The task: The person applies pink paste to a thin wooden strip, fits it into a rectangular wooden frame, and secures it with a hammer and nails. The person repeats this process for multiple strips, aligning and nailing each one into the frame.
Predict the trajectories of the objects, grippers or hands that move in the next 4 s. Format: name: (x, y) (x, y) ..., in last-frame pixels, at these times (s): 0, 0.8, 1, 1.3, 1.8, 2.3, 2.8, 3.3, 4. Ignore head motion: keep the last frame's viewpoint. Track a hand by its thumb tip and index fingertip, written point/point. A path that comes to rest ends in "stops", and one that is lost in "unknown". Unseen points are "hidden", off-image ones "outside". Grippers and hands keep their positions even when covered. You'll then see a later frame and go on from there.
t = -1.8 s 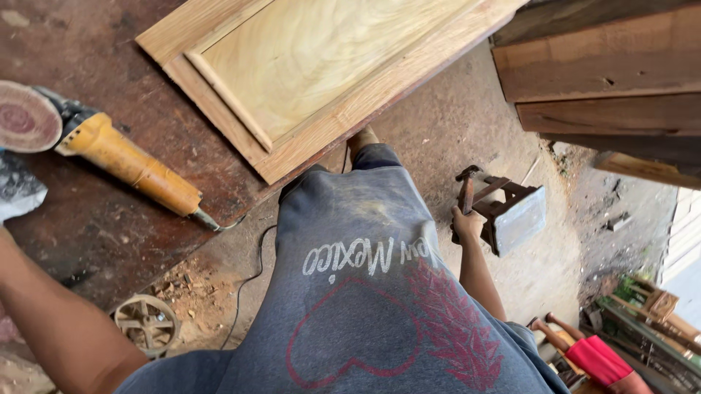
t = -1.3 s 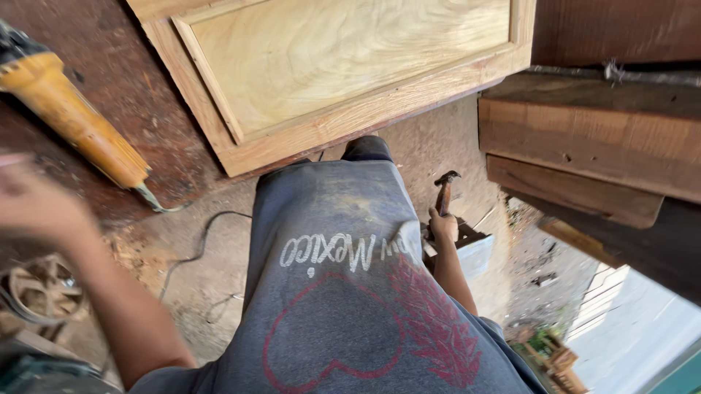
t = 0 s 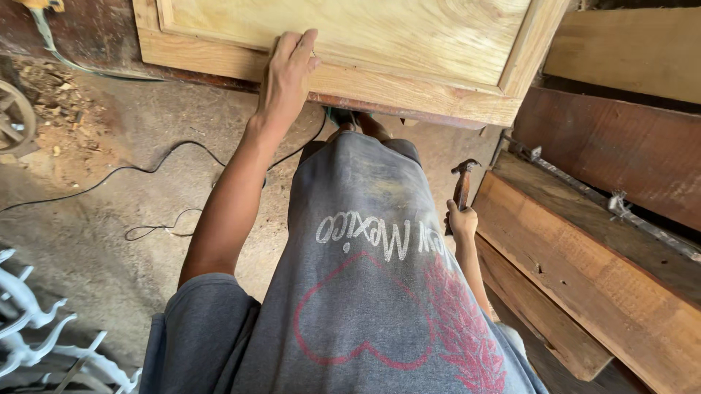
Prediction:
claw hammer with wooden handle: (461, 192) (582, 157) (598, 125) (612, 103) (604, 101) (526, 101) (448, 94) (414, 77) (412, 47)
left hand: (319, 63)/(313, 34) (333, 92)/(327, 78) (346, 98)/(341, 87) (350, 93)/(347, 91) (345, 69)/(344, 70) (352, 62)/(344, 68) (359, 50)/(329, 60) (383, 43)/(347, 75) (380, 44)/(371, 52)
right hand: (450, 200)/(451, 212) (551, 181)/(553, 189) (572, 158)/(574, 165) (589, 140)/(591, 144) (584, 142)/(587, 138) (523, 142)/(533, 131) (459, 135)/(470, 113) (435, 100)/(433, 70) (436, 70)/(435, 36)

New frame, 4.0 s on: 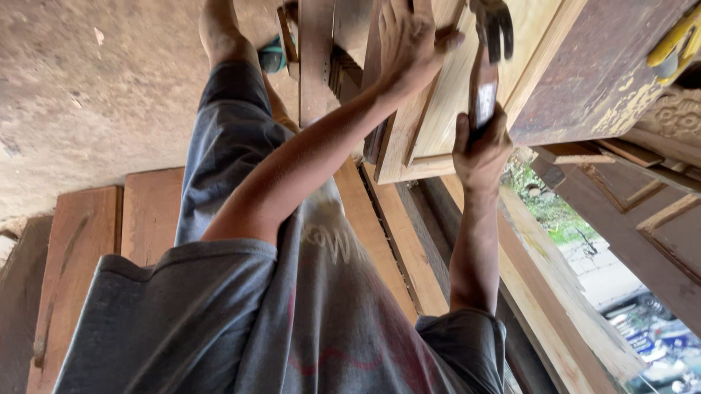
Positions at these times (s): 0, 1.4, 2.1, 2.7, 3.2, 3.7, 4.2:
claw hammer with wooden handle: (483, 82) (484, 76) (497, 94) (496, 101) (489, 101) (482, 169) (448, 246)
left hand: (460, 37)/(437, 21) (460, 39)/(447, 45) (457, 39)/(421, 48) (463, 38)/outside (455, 47)/outside (468, 32)/outside outside
right hand: (466, 115)/(489, 103) (468, 110)/(486, 104) (468, 116)/(482, 115) (468, 128)/(485, 127) (463, 124)/(477, 128) (453, 191)/(449, 190) (427, 253)/(417, 254)

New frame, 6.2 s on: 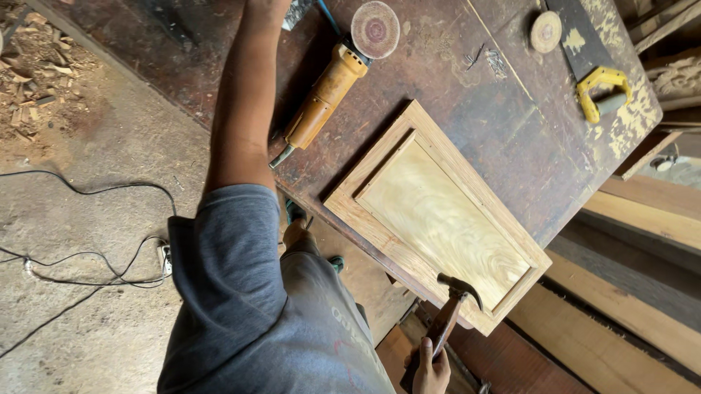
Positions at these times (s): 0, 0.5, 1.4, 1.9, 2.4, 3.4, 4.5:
claw hammer with wooden handle: (442, 325) (440, 321) (429, 323) (428, 319) (435, 317) (533, 389) outside
right hand: (427, 339)/(421, 344) (425, 335)/(419, 341) (417, 336)/(410, 344) (415, 332)/(407, 342) (420, 333)/(416, 341) outside outside

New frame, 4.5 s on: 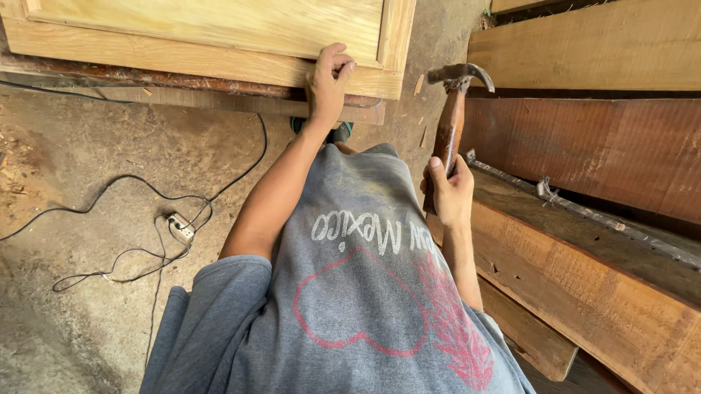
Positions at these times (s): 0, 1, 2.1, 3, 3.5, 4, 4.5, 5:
claw hammer with wooden handle: (448, 131) (406, 67) (389, 20) (390, 4) outside outside outside outside
left hand: (351, 62)/(342, 44) (355, 62)/(325, 56) (364, 57)/(352, 85) (365, 55)/(362, 72) (366, 55)/(358, 75) (365, 47)/(355, 74) (365, 46)/(356, 65) (363, 52)/(354, 66)
right hand: (433, 156)/(435, 165) (427, 85)/(421, 60) (420, 14)/(402, 1) outside outside outside outside outside

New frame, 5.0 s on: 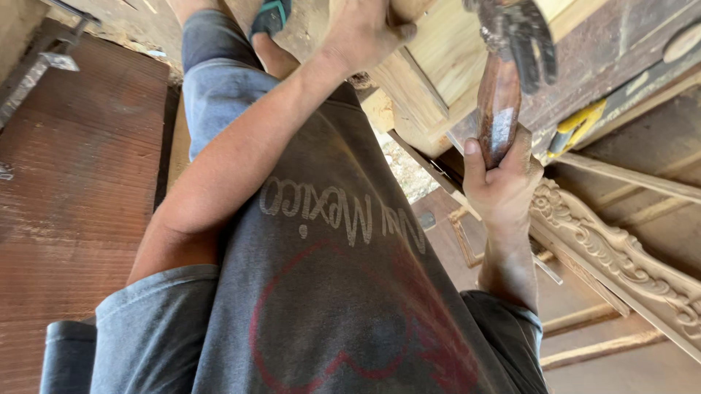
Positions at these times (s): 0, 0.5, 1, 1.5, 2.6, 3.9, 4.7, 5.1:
claw hammer with wooden handle: (501, 101) (459, 95) (474, 100) (539, 166) (469, 76) hidden hidden hidden
left hand: (414, 30)/outside (414, 36)/(401, 3) (417, 30)/outside (308, 1)/outside outside unknown
right hand: (472, 141)/(497, 128) (450, 140)/(472, 127) (445, 136)/(466, 126) (495, 177)/(489, 179) (409, 122)/(407, 119) unknown

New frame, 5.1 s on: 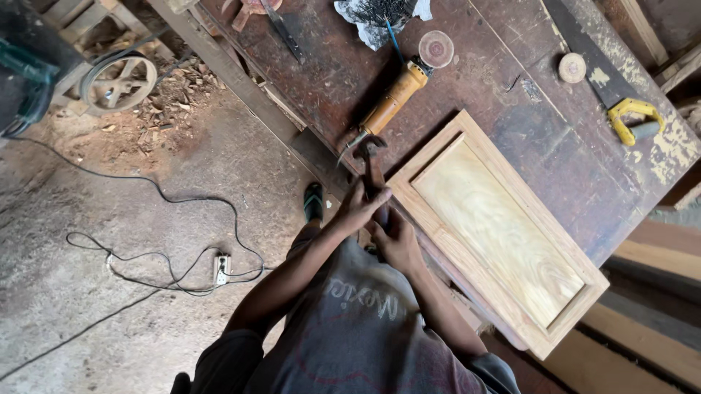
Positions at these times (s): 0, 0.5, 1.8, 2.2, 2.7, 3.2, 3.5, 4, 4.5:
claw hammer with wooden handle: (375, 183) (333, 76) (324, 85) stops
rectangular wooden framed panel: (496, 232) hidden (476, 212) (477, 254) (416, 270) (373, 277) (361, 313) (443, 306) (471, 254)
left hand: (388, 192)/(379, 189) (335, 92)/(327, 81) (410, 273)/(412, 257) outside/(463, 364) outside/(362, 392) outside outside (330, 346)/(337, 324) (406, 155)/(391, 164)
right hand: (372, 223)/(374, 214) (413, 234)/(423, 232) (555, 354)/(540, 353) outside outside (444, 327)/(428, 316) (439, 366)/(427, 352) outside (465, 319)/(460, 320)

